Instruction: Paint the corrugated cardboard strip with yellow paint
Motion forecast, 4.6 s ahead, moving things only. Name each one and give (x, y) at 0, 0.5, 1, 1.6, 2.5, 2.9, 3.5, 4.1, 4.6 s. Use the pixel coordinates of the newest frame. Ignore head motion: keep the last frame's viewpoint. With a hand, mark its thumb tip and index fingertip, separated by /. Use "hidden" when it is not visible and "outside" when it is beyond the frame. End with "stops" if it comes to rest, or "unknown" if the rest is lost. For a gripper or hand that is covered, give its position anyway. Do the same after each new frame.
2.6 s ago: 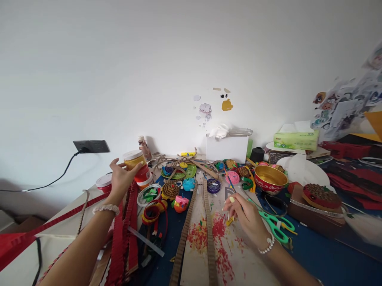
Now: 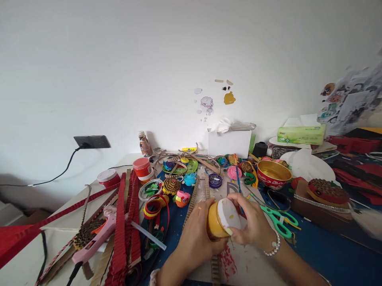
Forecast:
yellow paint jar: (220, 220) (221, 226) (221, 238) (222, 224) (223, 232) (220, 224) (228, 237) (198, 199) (194, 194)
white jar lid: (229, 215) (229, 220) (232, 229) (231, 216) (234, 221) (231, 215) (250, 205) (258, 185) (233, 198)
blue-handled paintbrush: (238, 178) (234, 178) (227, 179) (236, 174) (231, 175) (236, 175) hidden hidden (291, 190)
left hand: (221, 238)/(216, 202) (225, 247)/(220, 212) (230, 274)/(234, 243) (235, 258)/(222, 212) (229, 242)/(226, 223) (232, 258)/(218, 204) (223, 273)/(228, 222) (200, 214)/(202, 192) (198, 205)/(197, 193)
right hand: (227, 230)/(227, 202) (224, 235)/(226, 206) (237, 255)/(225, 218) (229, 226)/(226, 202) (236, 232)/(225, 208) (229, 224)/(226, 202) (267, 210)/(238, 192) (256, 192)/(261, 174) (231, 208)/(235, 185)

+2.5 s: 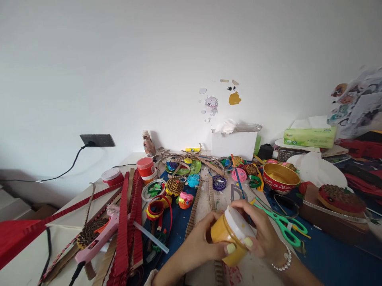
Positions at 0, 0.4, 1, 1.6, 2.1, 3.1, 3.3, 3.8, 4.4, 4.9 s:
yellow paint jar: (229, 238) (226, 229) (234, 244) (203, 202) (198, 196) (196, 199) (198, 198) (191, 195) (187, 195) (190, 196)
white jar lid: (241, 227) (237, 220) (257, 210) (265, 189) (238, 201) (253, 229) (256, 216) (237, 191) (220, 185) (223, 178)
blue-handled paintbrush: (238, 178) (242, 177) hidden hidden (301, 195) (303, 205) (314, 201) (285, 179) (253, 172) (247, 168)
left hand: (236, 250)/(231, 228) (238, 267)/(223, 208) (229, 284)/(234, 227) (205, 219)/(206, 195) (202, 208)/(201, 195) (190, 201)/(201, 200) (195, 202)/(204, 202) (193, 200)/(197, 193) (192, 197)/(189, 191) (196, 199)/(191, 190)
right hand: (244, 240)/(231, 212) (236, 230)/(232, 206) (277, 217)/(244, 196) (264, 197)/(268, 177) (236, 212)/(241, 188) (259, 249)/(250, 215) (258, 231)/(253, 203) (239, 202)/(236, 182) (218, 193)/(218, 178) (221, 184)/(222, 171)

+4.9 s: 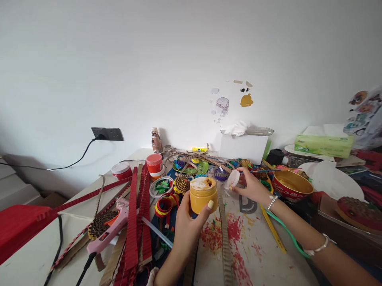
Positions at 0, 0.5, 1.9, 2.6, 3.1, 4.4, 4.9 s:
white jar lid: (233, 180) (230, 192) (241, 217) (233, 204) stops
left hand: (210, 200)/(203, 190) (210, 199)/(203, 190) (213, 200)/(208, 192) (213, 199)/(208, 193) (214, 199)/(209, 193) (212, 199)/(208, 194) (213, 199)/(208, 196)
right hand: (231, 186)/(232, 173) (230, 201)/(230, 185) (245, 235)/(237, 203) (283, 197)/(265, 187) (270, 217)/(274, 225) (268, 229)/(243, 211) (273, 234)/(246, 218)

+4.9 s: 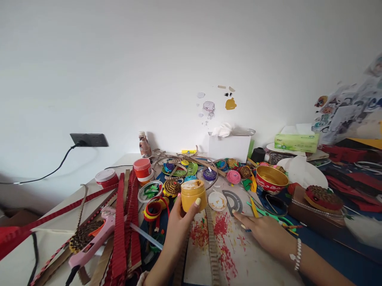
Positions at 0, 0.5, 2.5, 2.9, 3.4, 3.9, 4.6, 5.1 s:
yellow paint jar: (193, 195) (195, 197) (194, 195) (198, 196) (196, 192) (210, 194) (224, 193) (223, 195)
white jar lid: (217, 201) (217, 201) (217, 197) (225, 187) (230, 184) stops
blue-handled paintbrush: hidden hidden hidden (281, 202) (272, 190) (279, 187) (275, 185) (273, 186)
gray protractor: (233, 202) (233, 202) (257, 246) stops
left hand: (199, 198)/(196, 196) (201, 198)/(197, 196) (200, 200)/(193, 185) (202, 204)/(193, 184) (195, 194)/(198, 187) (222, 203)/(210, 188) (224, 206)/(216, 184) (211, 203)/(211, 195)
right hand: (256, 225)/(232, 214) (251, 216)/(233, 206) (217, 195)/(217, 185) (231, 187)/(231, 186) (276, 181)/(257, 188) (277, 178)/(260, 182) (268, 177)/(258, 179) (265, 177)/(256, 180)

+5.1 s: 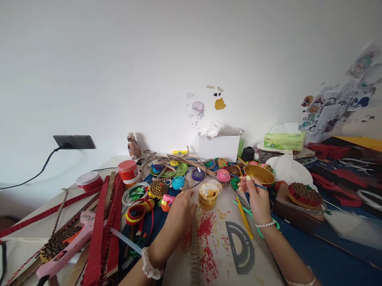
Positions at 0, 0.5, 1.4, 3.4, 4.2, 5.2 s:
blue-handled paintbrush: (255, 185) (255, 182) (230, 174) (234, 174) (235, 173) (218, 173)
corrugated cardboard strip: (195, 238) (189, 214) (182, 214) (179, 210) (176, 212) (182, 202)
left hand: (196, 204)/(197, 196) (189, 215)/(189, 220) (190, 198)/(186, 210) (181, 194)/(184, 189) (181, 194)/(184, 193) (189, 202)/(194, 200)
right hand: (247, 177)/(240, 180) (250, 178)/(243, 182) (231, 166)/(227, 179) (238, 164)/(235, 162) (240, 166)/(234, 164) (229, 173)/(228, 174)

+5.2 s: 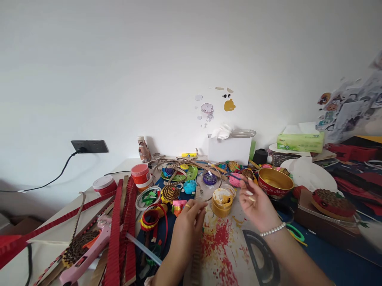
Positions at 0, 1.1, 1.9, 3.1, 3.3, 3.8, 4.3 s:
blue-handled paintbrush: (234, 178) (199, 199) (219, 214) (224, 220) stops
yellow utility knife: (262, 226) (262, 226) (257, 214) (276, 202) (263, 207) (247, 199) (245, 197)
left hand: (205, 209)/(210, 206) (207, 204)/(213, 209) (225, 224)/(226, 241) (222, 231)/(224, 243) stops
right hand: (246, 178)/(245, 179) (220, 246)/(217, 266) (260, 217)/(263, 224) (283, 214)/(272, 208) (273, 220)/(264, 203) (263, 211)/(253, 195) (262, 208)/(255, 197)

